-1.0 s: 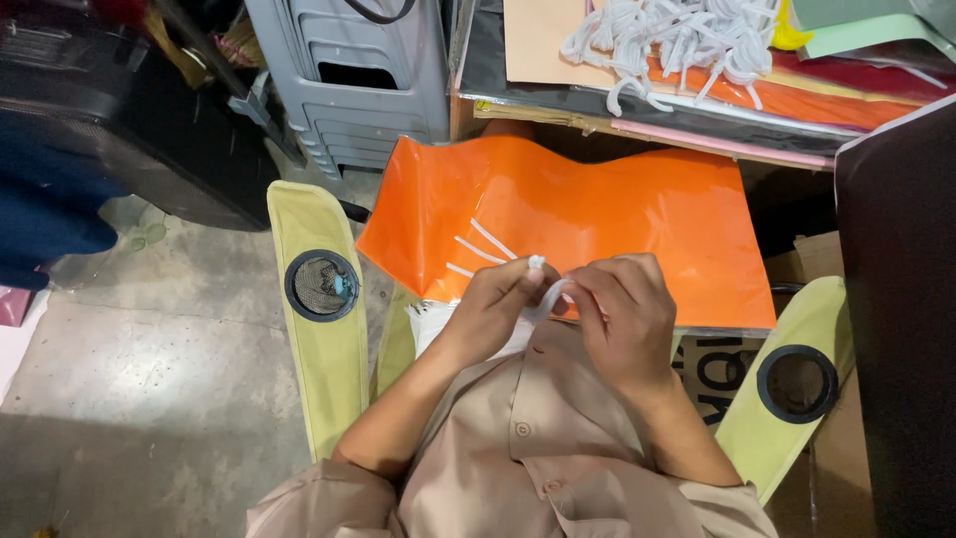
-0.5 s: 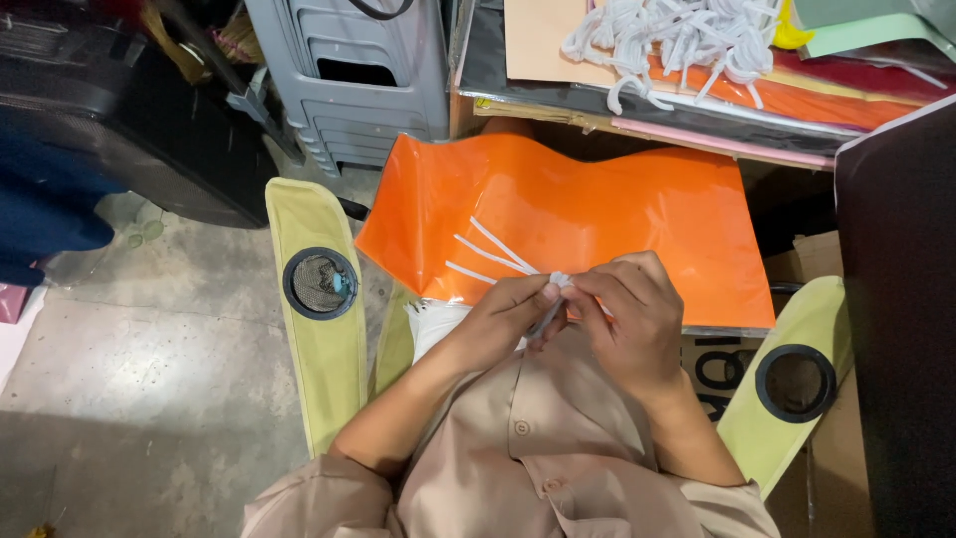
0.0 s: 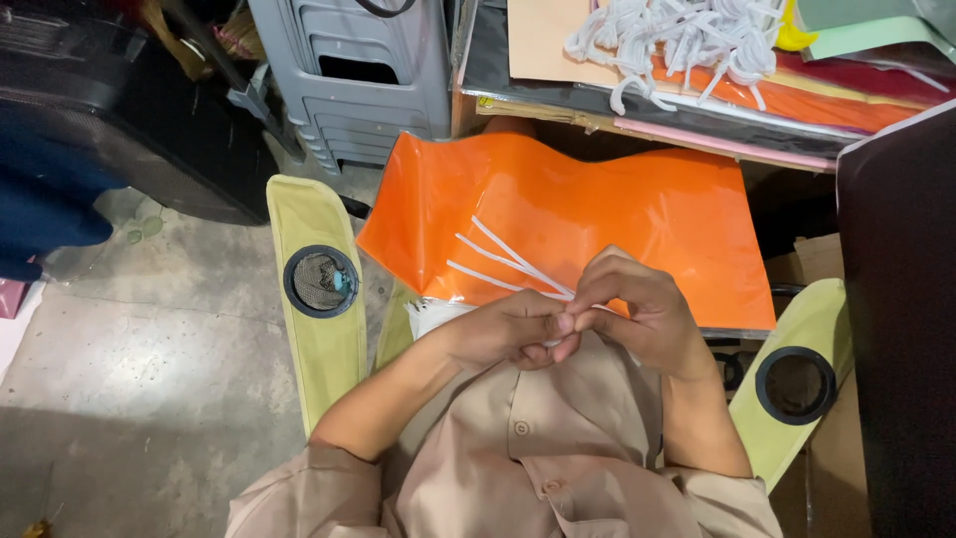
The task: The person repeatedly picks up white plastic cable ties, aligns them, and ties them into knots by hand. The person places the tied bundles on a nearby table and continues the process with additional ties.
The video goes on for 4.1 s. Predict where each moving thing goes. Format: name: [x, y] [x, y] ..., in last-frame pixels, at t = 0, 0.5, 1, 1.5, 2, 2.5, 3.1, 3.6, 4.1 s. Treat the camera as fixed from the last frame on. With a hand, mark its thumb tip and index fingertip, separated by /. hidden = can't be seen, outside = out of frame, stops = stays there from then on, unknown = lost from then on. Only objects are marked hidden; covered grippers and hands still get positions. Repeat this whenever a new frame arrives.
bunch of white ties: [575, 314] [568, 294] [532, 270] [523, 258] [588, 251] [594, 266] [580, 276] [564, 282] [561, 286]
single white tie: [490, 279] [490, 279] [490, 279] [490, 279] [490, 279] [554, 237] [579, 260] [560, 262] [550, 238]
left hand: [575, 318]/[562, 359] [568, 296]/[565, 316] [517, 257]/[545, 277] [517, 248]/[522, 266] [510, 244]/[521, 233] [518, 235]/[517, 232] [547, 276]/[548, 280] [489, 271]/[494, 276] [478, 231]/[481, 233]
right hand: [573, 320]/[567, 312] [568, 282]/[566, 280] [543, 280]/[547, 272] [539, 292]/[545, 300] [603, 265]/[605, 278] [609, 278]/[617, 286] [581, 274]/[589, 274] [564, 271]/[561, 259] [565, 280]/[562, 267]

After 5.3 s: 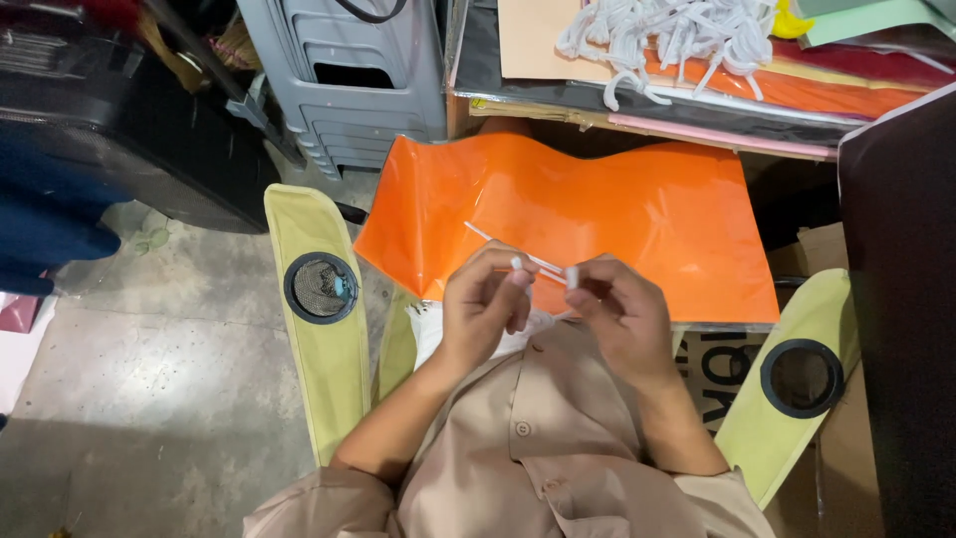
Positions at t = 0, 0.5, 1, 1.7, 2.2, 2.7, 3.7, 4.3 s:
bunch of white ties: [572, 279] [546, 281] [543, 276] [488, 259] [483, 259] [482, 255] [453, 241] [500, 219]
left hand: [523, 271]/[534, 270] [547, 284]/[550, 292] [546, 273]/[552, 285] [432, 214]/[440, 212] [432, 207]/[441, 214] [433, 198]/[440, 207] [377, 168]/[386, 175] [500, 239]/[522, 228]
right hand: [565, 290]/[567, 278] [558, 289]/[556, 286] [556, 281]/[550, 286] [530, 289]/[511, 294] [526, 302]/[525, 328] [518, 306]/[523, 337] [522, 307]/[525, 346] [538, 294]/[532, 324]

